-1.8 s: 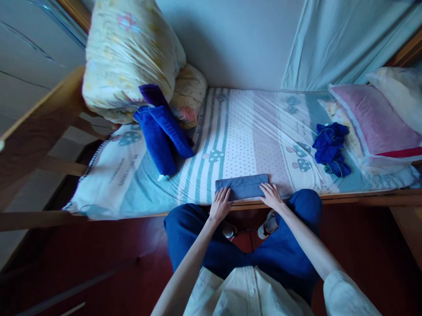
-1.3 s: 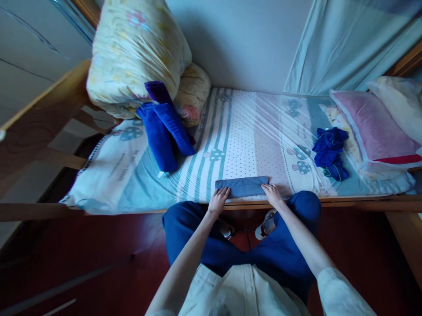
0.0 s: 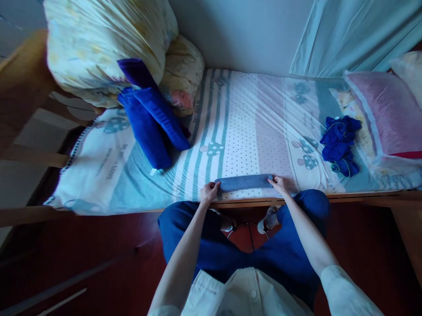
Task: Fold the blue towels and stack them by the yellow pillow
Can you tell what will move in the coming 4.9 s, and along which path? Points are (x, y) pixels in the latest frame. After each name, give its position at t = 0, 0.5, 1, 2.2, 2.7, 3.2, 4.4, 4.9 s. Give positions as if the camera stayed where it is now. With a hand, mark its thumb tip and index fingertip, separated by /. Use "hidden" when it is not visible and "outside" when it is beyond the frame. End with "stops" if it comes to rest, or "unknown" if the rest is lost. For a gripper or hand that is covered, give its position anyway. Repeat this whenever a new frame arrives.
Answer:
grey-blue towel: (245, 183) (245, 182) (244, 180) (152, 126) (153, 122) (152, 121) (163, 130) (163, 130)
left hand: (218, 182)/(217, 186) (220, 183)/(214, 182) (226, 177)/(223, 176) (181, 149)/(167, 143) (179, 145)/(165, 140) (176, 144)/(156, 138) (238, 193)/(242, 180) (239, 195)/(242, 179)
right hand: (266, 178)/(272, 183) (270, 180)/(271, 173) (251, 180)/(249, 164) (110, 130)/(127, 123) (123, 127)/(136, 121) (127, 132)/(144, 115) unknown

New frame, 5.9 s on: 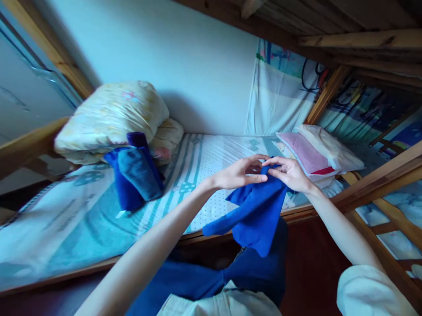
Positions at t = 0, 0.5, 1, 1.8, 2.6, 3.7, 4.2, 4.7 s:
bright blue towel: (256, 209) (231, 202) (202, 196) (224, 192) (210, 222) (224, 185) (219, 182) (221, 192)
left hand: (263, 173)/(261, 159) (227, 180)/(221, 182) (170, 157)/(174, 160) (134, 165)/(129, 167) (66, 206)/(75, 202) unknown
right hand: (266, 172)/(263, 168) (251, 191)/(252, 183) (253, 197)/(248, 196) (292, 176)/(287, 175) (296, 195)/(297, 196) (282, 169)/(279, 170) (269, 186)/(266, 186) (270, 204)/(265, 203)

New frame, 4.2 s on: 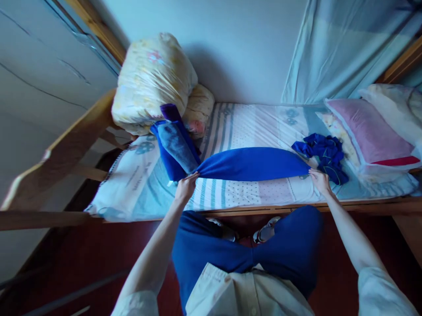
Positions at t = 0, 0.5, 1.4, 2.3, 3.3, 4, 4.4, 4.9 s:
bright blue towel: (253, 164) (253, 172) (248, 174) stops
left hand: (194, 180)/(201, 174) (204, 195)/(209, 194) (236, 185)/(235, 178) unknown
right hand: (311, 174)/(306, 173) (306, 191)/(300, 189) (260, 184)/(256, 176) (270, 181)/(266, 174) (296, 175)/(299, 170) (246, 183)/(247, 174) stops

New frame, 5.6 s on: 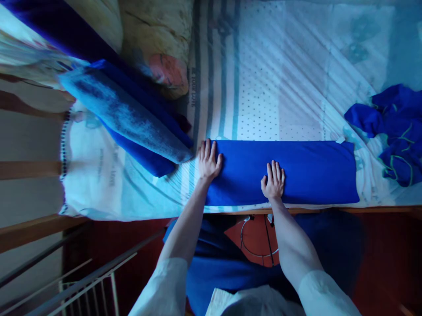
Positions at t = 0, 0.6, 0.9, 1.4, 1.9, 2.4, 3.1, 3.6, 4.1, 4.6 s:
bright blue towel: (278, 172) (278, 172) (278, 172) (278, 172) (278, 172) (278, 172) (278, 172) (278, 172) (292, 185) (302, 200)
left hand: (220, 153)/(214, 140) (255, 178)/(251, 165) (257, 179)/(252, 165) (257, 179)/(253, 164) (256, 179)/(253, 164) (256, 179)/(252, 164) (274, 215)/(277, 200) (279, 182)/(283, 171) (286, 143)/(288, 136) unknown
right hand: (265, 176)/(267, 162) (263, 177)/(266, 162) (262, 178)/(266, 163) (306, 160)/(310, 147) (335, 149)/(346, 140) (329, 160)/(338, 148) (284, 213)/(280, 205) (282, 202)/(279, 205) (283, 201)/(281, 202) (288, 210)/(286, 211)

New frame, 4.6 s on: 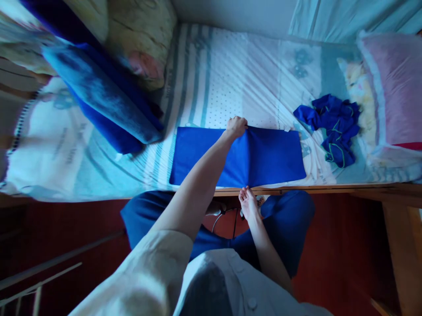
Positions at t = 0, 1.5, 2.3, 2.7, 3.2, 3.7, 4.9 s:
bright blue towel: (243, 158) (265, 211) (232, 195) (226, 126) (235, 161) stops
right hand: (247, 187)/(246, 189) (421, 190)/(418, 163) (302, 146)/(304, 138) (291, 136)/(287, 132) (263, 191)/(259, 190) (261, 178)/(258, 175) (256, 127)/(257, 129)

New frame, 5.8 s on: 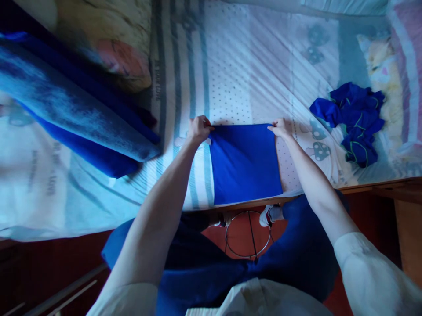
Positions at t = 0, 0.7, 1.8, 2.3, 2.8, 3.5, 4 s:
right hand: (266, 124)/(268, 122) (251, 144)/(255, 128) (275, 186)/(276, 174) (279, 187)/(278, 185) (278, 194)/(275, 194) (276, 185)/(275, 181) (275, 182)/(275, 182)

